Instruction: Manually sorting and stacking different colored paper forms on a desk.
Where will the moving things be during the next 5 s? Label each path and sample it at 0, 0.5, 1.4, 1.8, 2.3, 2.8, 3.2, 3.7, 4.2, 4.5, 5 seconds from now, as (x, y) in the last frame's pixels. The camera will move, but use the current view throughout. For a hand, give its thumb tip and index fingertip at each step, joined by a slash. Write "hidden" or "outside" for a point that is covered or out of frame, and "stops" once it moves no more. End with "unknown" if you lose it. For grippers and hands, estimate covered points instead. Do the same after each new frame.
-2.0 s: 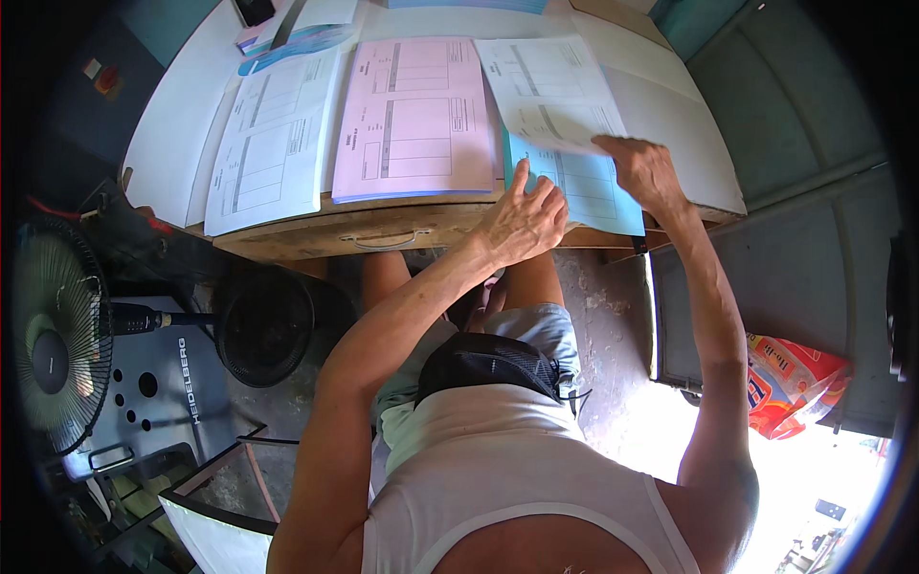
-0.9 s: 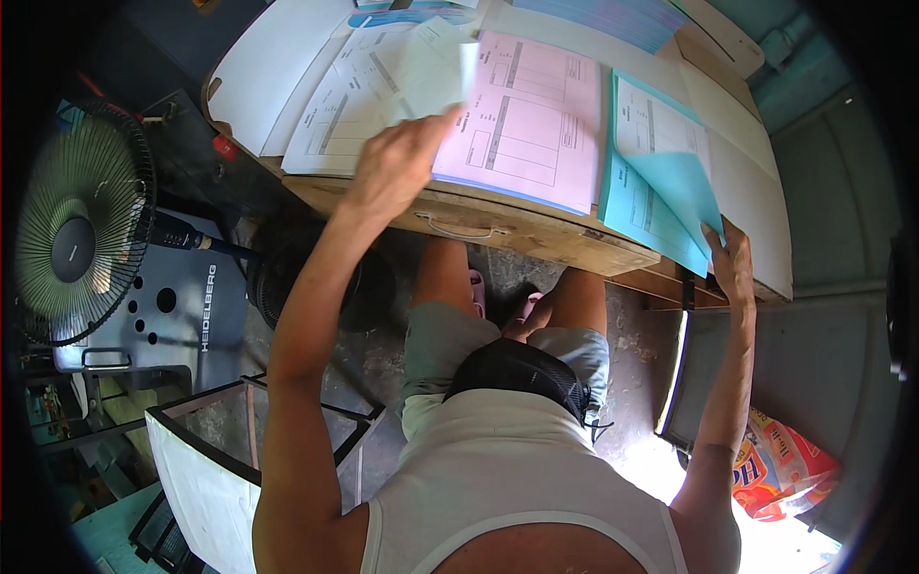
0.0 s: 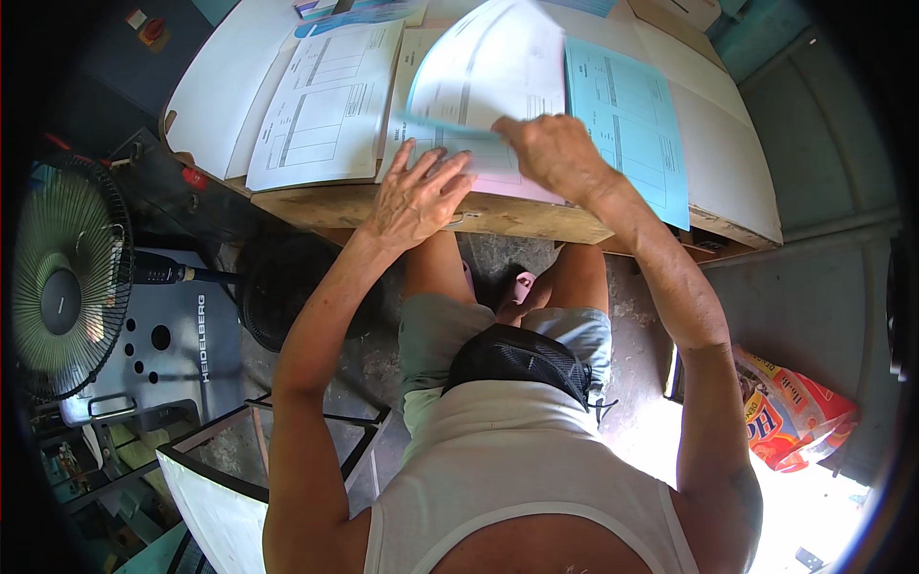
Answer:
bundle of collated colored forms: (488, 72) (499, 61) (631, 125) (637, 124) (652, 114) (484, 87) (484, 66) (632, 132) (638, 133) (637, 126) (680, 109)
white printed form: (327, 103) (327, 103) (327, 103) (358, 79) (478, 94) (444, 153) hidden hidden hidden hidden hidden
white printed form: hidden hidden hidden hidden (331, 103) (331, 103) (331, 103) (331, 103) (331, 103) (345, 89) (482, 79)
left hand: (457, 185)/(465, 176) (605, 222)/(619, 189) (317, 188)/(301, 163) (349, 127)/(363, 97) (465, 179)/(489, 159) (467, 185)/(476, 177) (593, 218)/(597, 197) (614, 221)/(618, 206) (323, 186)/(302, 151) (316, 153)/(313, 144) (469, 167)/(486, 146)
right hand: (523, 145)/(509, 129) (601, 101)/(572, 81) (677, 206)/(668, 188) (691, 188)/(690, 173) (691, 146)/(691, 129) (531, 148)/(518, 127) (572, 111)/(543, 90) (676, 215)/(664, 192) (678, 216)/(669, 197) (687, 203)/(682, 187) (718, 149)/(720, 133)

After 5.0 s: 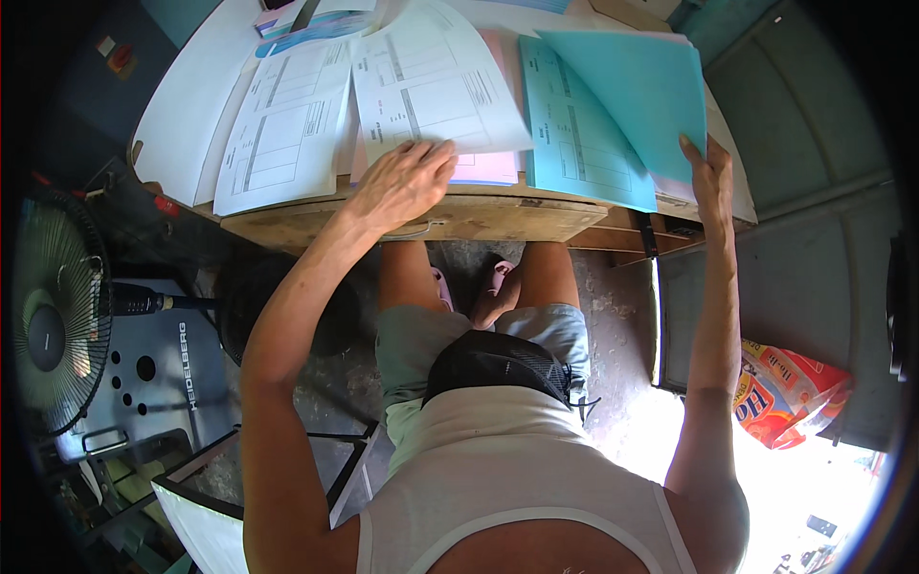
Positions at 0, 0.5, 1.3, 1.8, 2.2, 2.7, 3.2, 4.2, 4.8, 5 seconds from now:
bundle of collated colored forms: (639, 98) (449, 65) (567, 91) (598, 127) (596, 128) (616, 105) (438, 78) (592, 117) stops
white printed form: (435, 86) (429, 143) hidden hidden hidden hidden hidden hidden hidden hidden
white printed form: (284, 125) (284, 125) (284, 125) (284, 125) (289, 132) (424, 97) (421, 151) hidden hidden hidden
left hand: (428, 176)/(443, 154) (421, 191)/(430, 180) (576, 216)/(581, 196) (470, 208)/(460, 166) (263, 199)/(265, 186) (430, 172)/(450, 147) (430, 196)/(437, 185) (570, 212)/(575, 195) (260, 217)/(254, 197) (266, 181)/(267, 169)
right hand: (681, 133)/(682, 118) (496, 124)/(481, 105) (645, 147)/(628, 134) (649, 210)/(633, 189) (656, 181)/(654, 170) (664, 130)/(668, 124) (498, 125)/(477, 105) (641, 200)/(628, 178) (644, 204)/(630, 183) (648, 195)/(639, 176)

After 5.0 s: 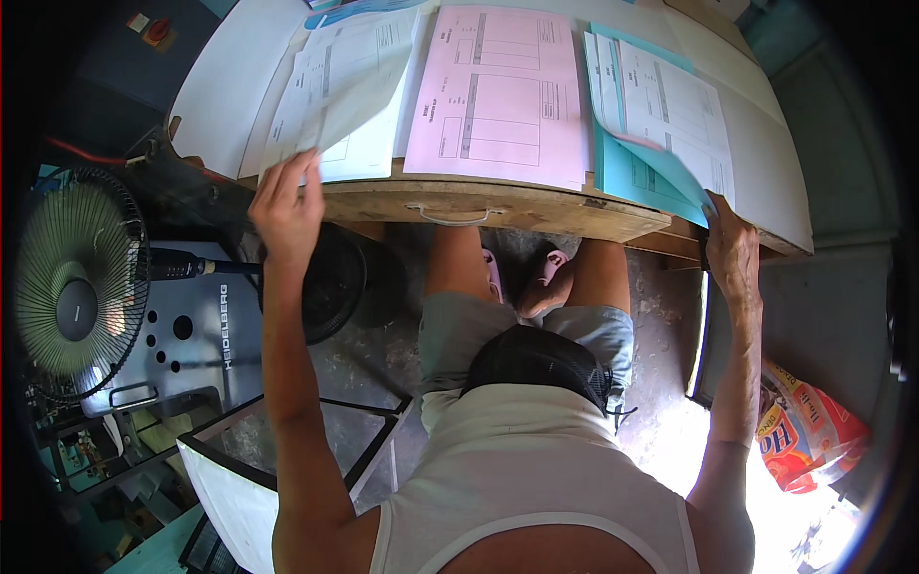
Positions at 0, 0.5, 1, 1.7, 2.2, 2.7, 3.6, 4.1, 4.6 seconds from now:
bundle of collated colored forms: (663, 122) (694, 123) (508, 76) (623, 69) (672, 126) (669, 121) (587, 16) (485, 76) (507, 55)
white printed form: (349, 86) (500, 83) (471, 146) hidden hidden hidden hidden hidden hidden
white printed form: hidden (341, 100) (341, 100) (341, 100) (341, 100) (343, 93) (490, 88) hidden hidden
left hand: (317, 158)/(319, 146) (492, 170)/(511, 150) (486, 182)/(495, 167) (637, 211)/(646, 184) (593, 213)/(600, 179) (323, 165)/(324, 153) (515, 197)/(511, 190) (536, 181)/(526, 169) (587, 189)/(582, 173)
right hand: (716, 212)/(709, 191) (744, 159)/(748, 136) (557, 134)/(533, 112) (703, 128)/(681, 104) (703, 231)/(692, 202) (712, 205)/(707, 186) (654, 64)/(637, 30) (558, 148)/(543, 120) (578, 98)/(568, 88)

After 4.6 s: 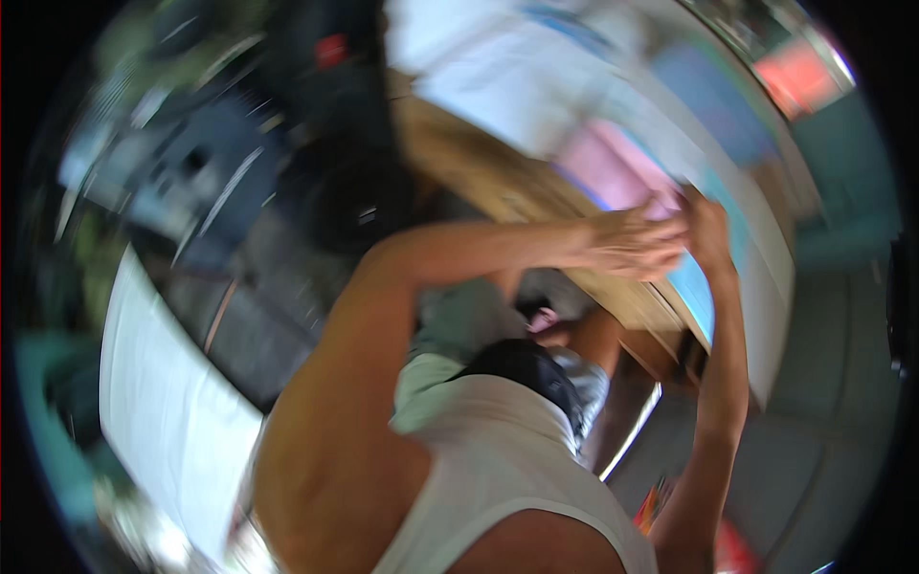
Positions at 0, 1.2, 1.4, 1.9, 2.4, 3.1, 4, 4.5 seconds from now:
bundle of collated colored forms: (653, 143) (723, 246) (712, 240) (722, 246) (744, 176) (659, 150) (713, 247) (716, 241)
white printed form: (503, 79) (503, 79) (516, 81) (641, 145) (626, 157) hidden hidden hidden
left hand: (660, 263)/(665, 250) (488, 138)/(498, 101) (484, 118)/(499, 113) (625, 222)/(635, 208) (598, 228)/(610, 217) (646, 236)/(652, 231) (659, 287)/(677, 267) (488, 113)/(507, 105)
right hand: (678, 202)/(674, 191) (712, 312)/(714, 298) (712, 306)/(716, 292) (730, 306)/(735, 297) (759, 211)/(765, 199) (644, 207)/(643, 197) (697, 331)/(701, 305) (718, 319)/(723, 304)

